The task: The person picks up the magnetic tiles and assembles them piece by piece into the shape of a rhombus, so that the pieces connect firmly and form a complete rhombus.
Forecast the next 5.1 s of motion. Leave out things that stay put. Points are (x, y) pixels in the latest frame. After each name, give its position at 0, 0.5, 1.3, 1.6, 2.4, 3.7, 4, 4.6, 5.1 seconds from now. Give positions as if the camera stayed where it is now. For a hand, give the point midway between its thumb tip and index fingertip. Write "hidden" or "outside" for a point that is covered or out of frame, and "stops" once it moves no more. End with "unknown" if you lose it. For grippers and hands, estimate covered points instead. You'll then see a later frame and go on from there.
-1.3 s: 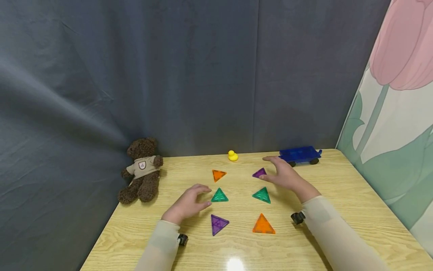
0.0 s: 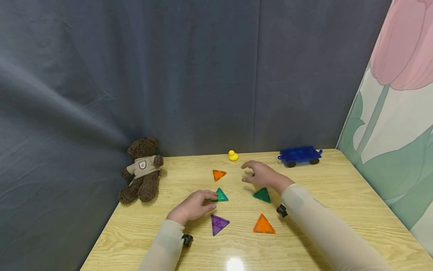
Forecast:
green triangular magnetic tile: (221, 196) (211, 194) (201, 192) (201, 192) (201, 193) (207, 191) (209, 191) (212, 190) (214, 190)
orange triangular magnetic tile: (218, 175) (218, 175) (218, 175) (218, 174) (224, 180) (233, 182) stops
left hand: (222, 202) (214, 198) (206, 196) (205, 196) (205, 196) (211, 198) (213, 198) (216, 197) (217, 196)
right hand: (247, 174) (242, 176) (233, 177) (228, 175) (230, 179) (238, 184) (238, 183) (239, 182) (239, 180)

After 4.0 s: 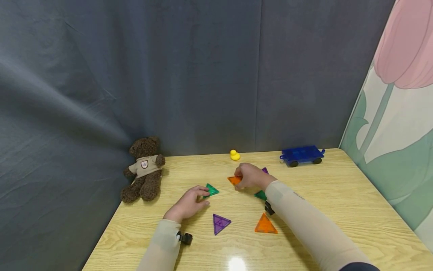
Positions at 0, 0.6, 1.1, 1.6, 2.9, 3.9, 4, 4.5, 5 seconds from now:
green triangular magnetic tile: (211, 190) (214, 190) (215, 190) (215, 190) (217, 189) (221, 189) stops
orange triangular magnetic tile: (235, 181) (235, 181) (234, 178) (234, 179) (237, 177) (232, 177) (231, 178) (227, 179) (224, 181)
left hand: (215, 198) (218, 196) (219, 196) (219, 196) (220, 196) (224, 195) stops

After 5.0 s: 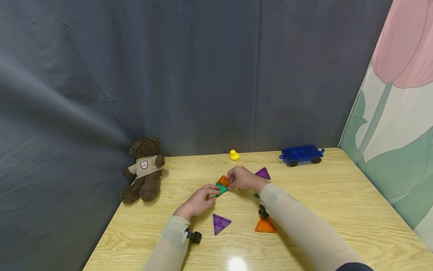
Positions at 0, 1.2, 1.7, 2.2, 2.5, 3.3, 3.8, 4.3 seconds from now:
left hand: (223, 195) (224, 196) (223, 197) (222, 199) (221, 204) (228, 223) stops

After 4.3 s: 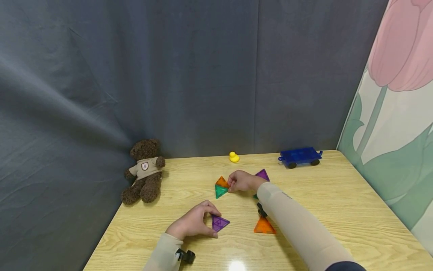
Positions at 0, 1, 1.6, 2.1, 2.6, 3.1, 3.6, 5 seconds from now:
purple triangular magnetic tile: (219, 224) (218, 220) (214, 214) (211, 204) (206, 195) (204, 191) (204, 189) (209, 187)
left hand: (225, 226) (224, 223) (221, 214) (215, 201) (209, 193) (208, 190) (208, 187) (213, 186)

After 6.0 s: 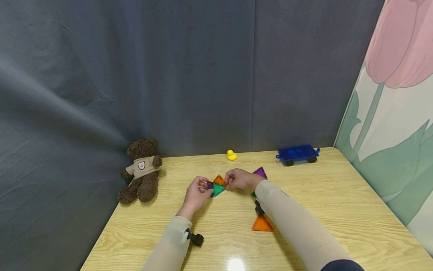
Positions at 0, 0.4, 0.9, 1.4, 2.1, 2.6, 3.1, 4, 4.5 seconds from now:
right hand: (232, 187) (232, 186) (232, 187) (231, 187) (232, 187) (232, 187) (231, 187) (248, 186) (261, 194)

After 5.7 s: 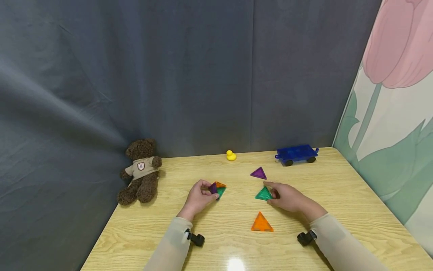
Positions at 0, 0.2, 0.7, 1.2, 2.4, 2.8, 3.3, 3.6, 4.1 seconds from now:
green triangular magnetic tile: (265, 194) (264, 194) (268, 195) (272, 192) (289, 173) (296, 168) (298, 168) (300, 167) (296, 168)
left hand: (219, 190) (219, 190) (219, 190) (219, 190) (224, 188) (241, 199) (253, 213) (257, 219) (261, 227)
right hand: (270, 192) (269, 194) (274, 194) (279, 189) (298, 174) (305, 172) (307, 171) (309, 171) (305, 171)

